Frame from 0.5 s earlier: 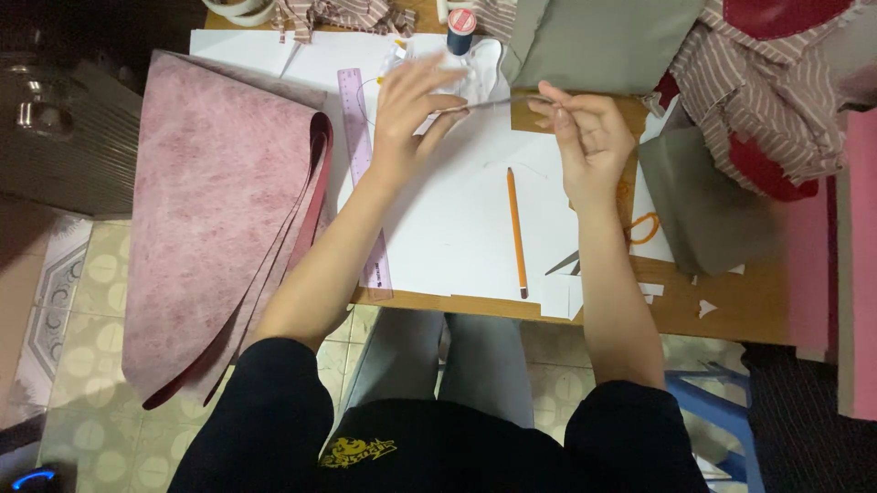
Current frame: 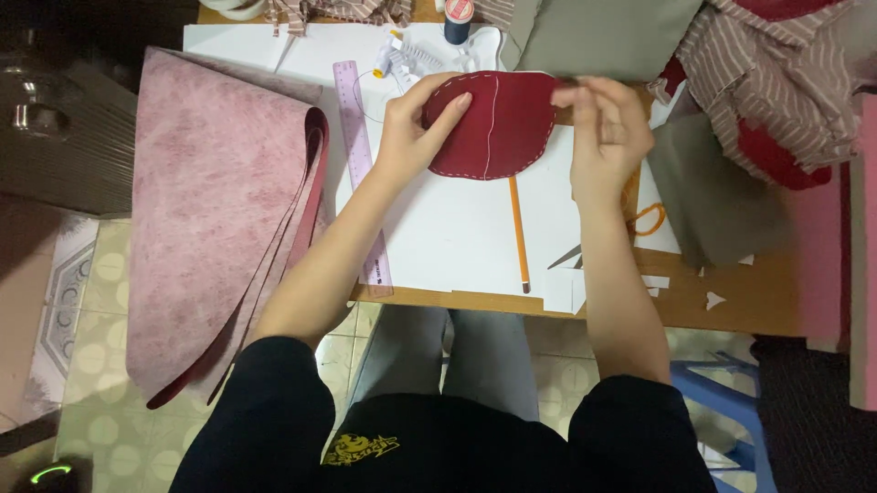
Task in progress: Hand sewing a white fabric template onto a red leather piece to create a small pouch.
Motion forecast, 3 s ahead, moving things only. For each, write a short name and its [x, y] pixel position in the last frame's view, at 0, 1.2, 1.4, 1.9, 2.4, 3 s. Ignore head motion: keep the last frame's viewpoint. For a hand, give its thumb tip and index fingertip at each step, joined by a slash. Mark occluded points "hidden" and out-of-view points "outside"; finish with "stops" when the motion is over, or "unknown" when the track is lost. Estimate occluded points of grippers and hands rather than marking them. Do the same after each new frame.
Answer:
left hand: [465, 100]/[466, 83] [468, 103]/[471, 91] [467, 103]/[469, 89] [470, 104]/[472, 91] [472, 108]/[476, 98] [476, 114]/[474, 110]
right hand: [583, 91]/[585, 84] [551, 105]/[552, 103] [564, 99]/[560, 98] [552, 103]/[559, 99] [539, 119]/[538, 130] [523, 124]/[521, 130]

